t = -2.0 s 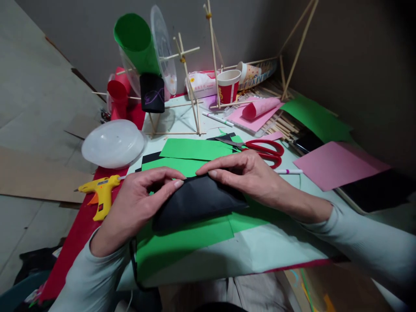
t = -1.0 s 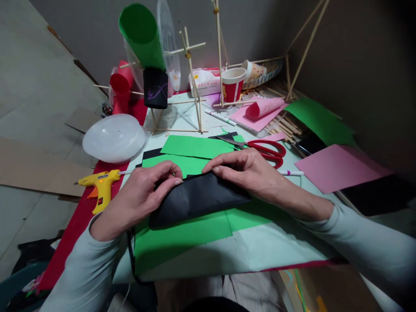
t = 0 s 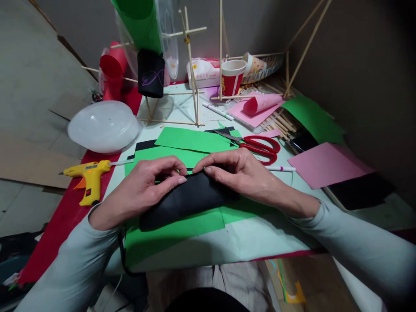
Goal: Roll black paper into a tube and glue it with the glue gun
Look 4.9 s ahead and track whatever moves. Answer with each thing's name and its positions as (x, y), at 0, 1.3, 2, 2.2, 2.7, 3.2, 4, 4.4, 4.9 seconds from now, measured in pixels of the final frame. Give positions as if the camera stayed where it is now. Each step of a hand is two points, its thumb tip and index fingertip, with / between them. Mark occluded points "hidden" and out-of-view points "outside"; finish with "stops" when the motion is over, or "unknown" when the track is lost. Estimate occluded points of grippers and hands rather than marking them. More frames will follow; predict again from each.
black paper sheet: (188, 198) (186, 168) (198, 188) (200, 191) (202, 192) (199, 189) (218, 209) (221, 219) (221, 220)
left hand: (189, 177)/(186, 180) (150, 142)/(150, 148) (185, 164)/(181, 163) (191, 167)/(190, 166) (188, 165)/(186, 166) (183, 165)/(181, 166) (184, 167)/(190, 170) (188, 166)/(189, 172) (192, 174)/(189, 174)
right hand: (205, 171)/(190, 174) (210, 152)/(203, 149) (199, 170)/(188, 166) (202, 172)/(189, 170) (206, 173)/(200, 175) (206, 175)/(200, 176) (196, 171)/(225, 183) (191, 180)/(210, 192) (190, 187)/(209, 195)

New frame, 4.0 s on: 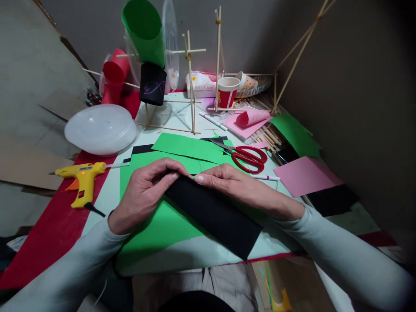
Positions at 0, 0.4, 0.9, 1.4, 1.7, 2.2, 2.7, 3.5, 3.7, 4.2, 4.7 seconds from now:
black paper sheet: (209, 212) (212, 222) (212, 223) (208, 224) (208, 220) (219, 229) (221, 231) (207, 215) (204, 212) (198, 206) (200, 215)
left hand: (180, 173)/(185, 176) (184, 172)/(184, 177) (187, 180)/(184, 179) (187, 180)/(182, 178) (185, 176)/(181, 175) (190, 176)/(186, 178) (192, 179)/(185, 189) (187, 175)/(177, 185) (185, 175)/(176, 186) (178, 170)/(170, 179) (186, 184)/(188, 191)
right hand: (191, 177)/(217, 189) (187, 185)/(203, 197) (185, 192)/(202, 200) (184, 193)/(201, 201) (185, 189)/(202, 197) (186, 187)/(208, 195) (186, 188)/(207, 197) (187, 184)/(205, 194) (187, 185)/(207, 193) (189, 185)/(208, 190) (188, 188)/(200, 197)

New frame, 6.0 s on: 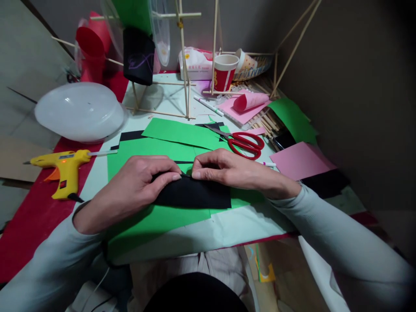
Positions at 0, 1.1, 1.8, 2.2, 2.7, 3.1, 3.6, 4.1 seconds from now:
black paper sheet: (186, 192) (179, 198) (174, 197) (172, 189) (173, 190) (174, 186) (186, 195) (191, 189)
left hand: (179, 172)/(179, 181) (184, 174)/(182, 183) (181, 171)/(177, 184) (178, 167)/(174, 178) (178, 169)/(171, 177) (173, 165)/(165, 176) (189, 174)/(179, 186) (186, 171)/(179, 180)
right hand: (186, 175)/(203, 182) (179, 176)/(194, 178) (181, 172)/(197, 176) (185, 166)/(201, 171) (193, 162)/(203, 169) (197, 157)/(205, 165) (187, 174)/(198, 182) (192, 171)/(200, 177)

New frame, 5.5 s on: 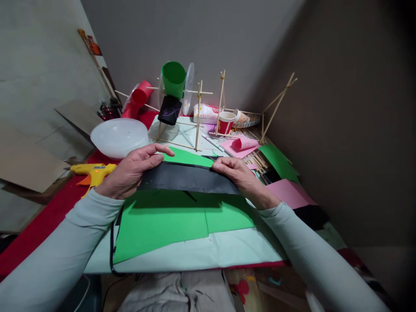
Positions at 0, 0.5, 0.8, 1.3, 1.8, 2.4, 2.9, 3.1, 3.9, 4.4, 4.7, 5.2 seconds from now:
black paper sheet: (188, 178) (183, 170) (179, 162) (179, 167) (180, 178) (195, 178) (188, 176) (189, 179) (189, 183) (196, 177) (200, 173) (197, 176)
left hand: (173, 157)/(171, 156) (167, 150)/(165, 153) (160, 141)/(163, 149) (175, 150)/(177, 151) (182, 161)/(181, 154) (184, 174)/(198, 162) (176, 172)/(195, 158) (177, 175)/(199, 162) (184, 178)/(203, 167) (178, 167)/(185, 154) (189, 168)/(185, 175) (195, 176)/(185, 179)
right hand: (211, 166)/(219, 176) (211, 167)/(206, 157) (212, 170)/(200, 163) (200, 178)/(185, 174) (201, 198)/(180, 195) (203, 173)/(207, 190) (196, 181)/(199, 192) (194, 182)/(203, 196) (191, 183)/(194, 187) (196, 180)/(199, 183) (199, 175)/(201, 179) (200, 173)/(205, 184)

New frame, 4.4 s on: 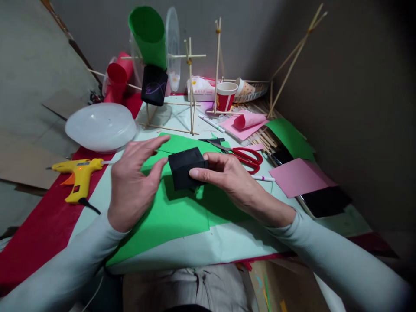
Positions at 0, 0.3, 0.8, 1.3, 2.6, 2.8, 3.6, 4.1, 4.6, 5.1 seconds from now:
black paper sheet: (187, 167) (192, 161) (190, 166) (198, 164) (182, 150) (186, 150) (189, 153) (189, 158) (187, 157) (186, 157)
left hand: (166, 157)/(172, 140) (179, 157)/(176, 165) (187, 165)/(177, 170) (194, 168)/(181, 172) (185, 162)/(172, 164) (184, 165)/(173, 166) (193, 169)/(181, 173) (186, 170)/(178, 178) (182, 169)/(175, 171) (183, 168)/(169, 154)
right hand: (185, 173)/(193, 174) (189, 166)/(195, 169) (191, 162)/(199, 175) (191, 164)/(194, 165) (194, 156)/(198, 156) (197, 153)/(199, 155) (196, 155)/(202, 159) (199, 155)/(206, 162) (196, 156)/(207, 165) (197, 156)/(206, 165)

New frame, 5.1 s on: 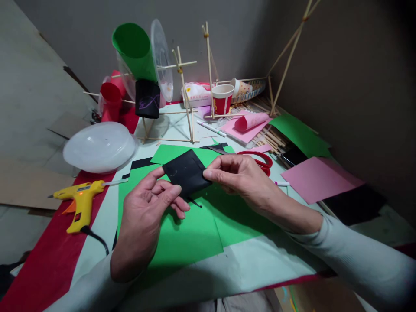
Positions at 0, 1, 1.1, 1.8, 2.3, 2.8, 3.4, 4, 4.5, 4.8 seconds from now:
black paper sheet: (187, 173) (202, 170) (203, 168) (202, 169) (202, 169) (176, 149) (134, 110) (217, 135) (234, 140) (236, 147)
left hand: (185, 186)/(169, 171) (197, 186)/(193, 166) (201, 183)/(203, 169) (207, 180)/(208, 181) (207, 179)/(208, 182) (179, 157)/(178, 158) (139, 112)/(132, 115) (218, 133)/(213, 141) (235, 149)/(249, 152) (236, 155)/(252, 155)
right hand: (199, 173)/(211, 181) (219, 179)/(214, 186) (216, 179)/(212, 185) (220, 179)/(207, 161) (216, 181)/(202, 167) (211, 180)/(203, 158) (210, 181)/(198, 162) (203, 166)/(213, 122) (251, 121)/(222, 128) (244, 132)/(227, 132)

